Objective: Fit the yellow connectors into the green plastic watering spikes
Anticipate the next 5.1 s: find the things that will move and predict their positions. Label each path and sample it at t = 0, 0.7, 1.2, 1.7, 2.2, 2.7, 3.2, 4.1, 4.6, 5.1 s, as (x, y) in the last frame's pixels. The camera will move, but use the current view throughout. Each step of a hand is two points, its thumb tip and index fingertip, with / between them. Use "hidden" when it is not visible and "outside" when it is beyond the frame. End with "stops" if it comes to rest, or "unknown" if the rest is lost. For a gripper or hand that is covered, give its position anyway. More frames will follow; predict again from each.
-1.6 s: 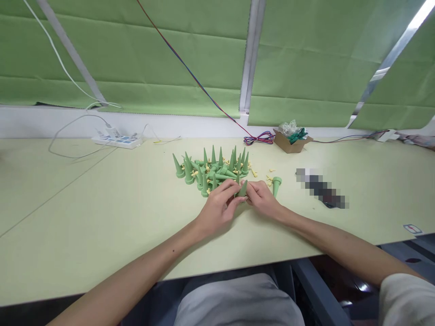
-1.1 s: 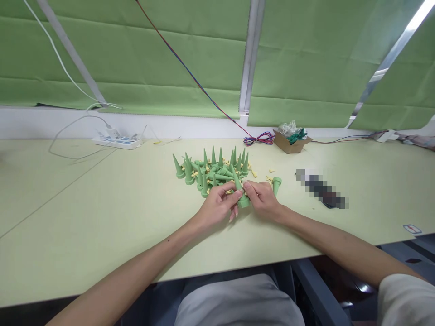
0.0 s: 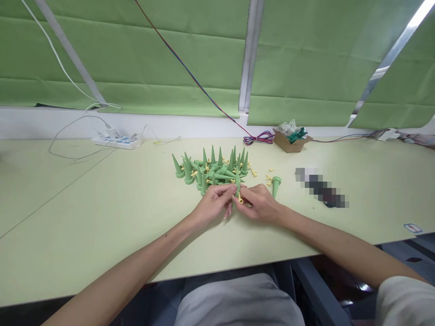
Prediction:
green plastic watering spike: (238, 187) (238, 186) (238, 186) (237, 187) (231, 200) (231, 203) (231, 205) (232, 205) (232, 207) (233, 196)
yellow connector valve: (241, 198) (241, 196) (241, 196) (243, 198) (239, 207) (237, 208) (238, 210) hidden hidden (239, 194)
small yellow connector screw: (271, 170) (271, 170) (271, 170) (271, 170) (271, 170) (269, 169) (268, 170) (257, 158) (249, 166) (246, 170)
left hand: (241, 186)/(236, 206) (240, 184)/(236, 203) (240, 183)/(238, 201) (240, 190)/(238, 192) (234, 195)/(236, 192) (230, 198)/(233, 198) (231, 197)/(233, 201) (243, 201)/(237, 203) (244, 209)/(233, 213) (243, 199)/(238, 192)
right hand: (236, 198)/(246, 207) (234, 199)/(248, 206) (233, 201)/(248, 205) (259, 170)/(255, 182) (271, 159)/(268, 161) (270, 170)/(267, 169) (270, 170)/(267, 171) (263, 156)/(256, 160) (250, 167)/(251, 170) (249, 171)/(248, 175)

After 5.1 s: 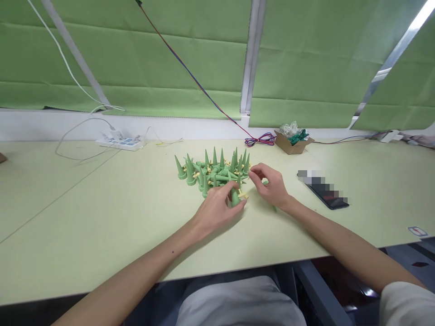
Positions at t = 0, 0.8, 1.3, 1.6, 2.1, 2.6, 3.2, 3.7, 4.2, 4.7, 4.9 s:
green plastic watering spike: (235, 197) (231, 189) stops
yellow connector valve: (241, 196) (237, 185) (236, 184) (236, 184) (235, 184) (236, 184) (236, 185) (236, 187) (236, 187) (238, 188) (240, 189)
small yellow connector screw: (249, 172) (244, 181) (240, 185) stops
left hand: (245, 201)/(240, 193) (240, 192)/(236, 182) (239, 191)/(238, 181) (236, 190)/(236, 179) (235, 189)/(237, 179) (235, 190)/(238, 181) (235, 190)/(237, 181) (237, 191)/(238, 182) (237, 191)/(238, 183) (236, 190)/(242, 181) (235, 190)/(243, 179)
right hand: (251, 173)/(250, 177) (248, 180)/(246, 183) (243, 185)/(241, 186) (243, 186)/(239, 185) (242, 186)/(239, 186) (243, 186)/(240, 186) (241, 186)/(239, 187) (243, 186)/(241, 189) (242, 186)/(240, 188) (242, 184)/(250, 194) (243, 182)/(255, 195)

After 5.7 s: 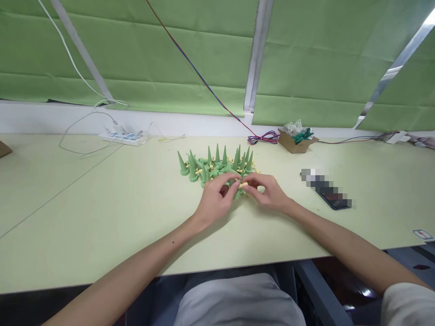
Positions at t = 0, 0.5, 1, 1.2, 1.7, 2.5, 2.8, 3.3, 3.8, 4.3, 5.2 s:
left hand: (239, 183)/(242, 182) (240, 182)/(228, 156) (244, 185)/(238, 190) stops
right hand: (243, 187)/(242, 187) (243, 187)/(243, 189) (244, 184)/(255, 195) (245, 183)/(253, 196) (244, 186)/(245, 190) (243, 187)/(239, 186) (243, 185)/(247, 193) (243, 188)/(241, 187) (244, 186)/(250, 194) (244, 188)/(240, 186) (245, 185)/(246, 193)

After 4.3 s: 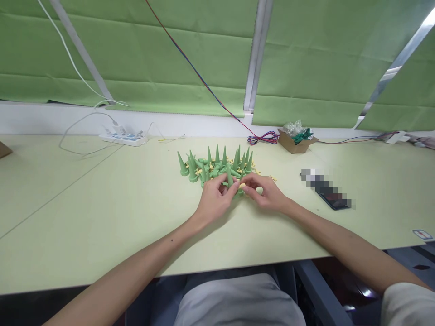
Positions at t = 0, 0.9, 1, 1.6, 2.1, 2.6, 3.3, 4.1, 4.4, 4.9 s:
green plastic watering spike: (231, 183) (232, 183) (231, 183) (232, 184) (233, 185) (233, 185) (232, 186) (235, 189) (237, 192) (238, 194)
yellow connector valve: hidden hidden (241, 187) hidden hidden hidden (241, 190) (241, 190) (243, 194) (242, 202)
small yellow connector screw: (243, 186) (243, 186) (243, 186) (243, 187) (243, 188) (243, 189) (243, 190) (244, 192) (246, 196) (244, 203)
left hand: (240, 183)/(238, 186) (241, 184)/(238, 189) (241, 183)/(238, 188) (241, 185)/(238, 190) (241, 186)/(238, 190) (242, 186)/(239, 190) (241, 186)/(239, 191) (238, 174)/(241, 190) (239, 175)/(244, 189) (241, 180)/(242, 196)
right hand: (243, 188)/(240, 187) (244, 185)/(246, 193) (243, 186)/(243, 191) (243, 188)/(242, 192) (243, 187)/(247, 196) (244, 188)/(248, 197) (244, 189)/(248, 198) (242, 194)/(251, 198) (239, 203)/(250, 199) (239, 202)/(247, 206)

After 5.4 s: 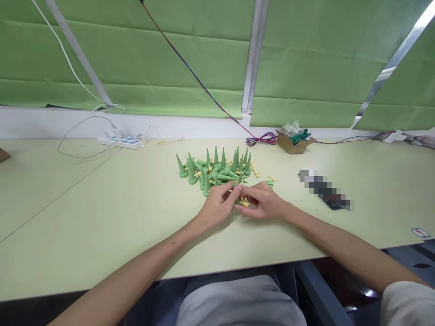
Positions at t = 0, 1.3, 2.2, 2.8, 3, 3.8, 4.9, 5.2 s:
green plastic watering spike: (237, 199) (233, 195) (230, 192) (230, 186) (230, 186) (226, 186) stops
yellow connector valve: (244, 202) (233, 190) hidden hidden hidden hidden (232, 194) (232, 194)
left hand: (242, 186)/(232, 202) (234, 180)/(234, 187) (230, 176)/(232, 184) (243, 204)/(237, 214) (241, 203)/(234, 213) (236, 198)/(229, 212) (248, 210)/(236, 223) (248, 212)/(236, 224)
right hand: (237, 207)/(246, 204) (237, 193)/(247, 198) (233, 192)/(230, 187) (258, 166)/(257, 169) (259, 164)/(258, 168) (268, 165)/(265, 165) (257, 172)/(260, 170) (253, 178)/(255, 170)

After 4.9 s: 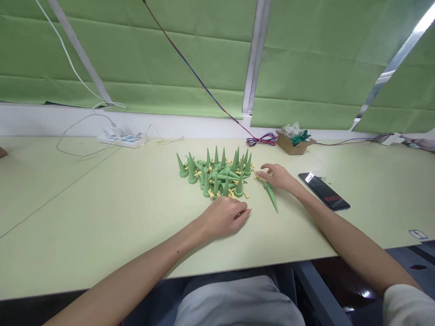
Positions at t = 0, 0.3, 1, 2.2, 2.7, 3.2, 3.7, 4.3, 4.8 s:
green plastic watering spike: (271, 195) (271, 195) (271, 195) (271, 195) (267, 195) (261, 192) (259, 191) (236, 187) (238, 191)
yellow connector valve: (257, 175) (256, 174) (255, 179) (250, 186) stops
left hand: (248, 210)/(236, 223) (248, 212)/(236, 224) (249, 213)/(235, 223) (249, 214)/(235, 223) (249, 213)/(236, 224) (249, 214)/(235, 224) (249, 202)/(238, 217) (243, 190)/(236, 193) (245, 192)/(240, 195)
right hand: (257, 172)/(260, 170) (253, 178)/(255, 171) (255, 181)/(252, 179) (256, 190)/(247, 186) (261, 176)/(261, 176) (262, 189)/(265, 183) (265, 196)/(265, 194) (247, 184)/(248, 185) (253, 182)/(249, 185)

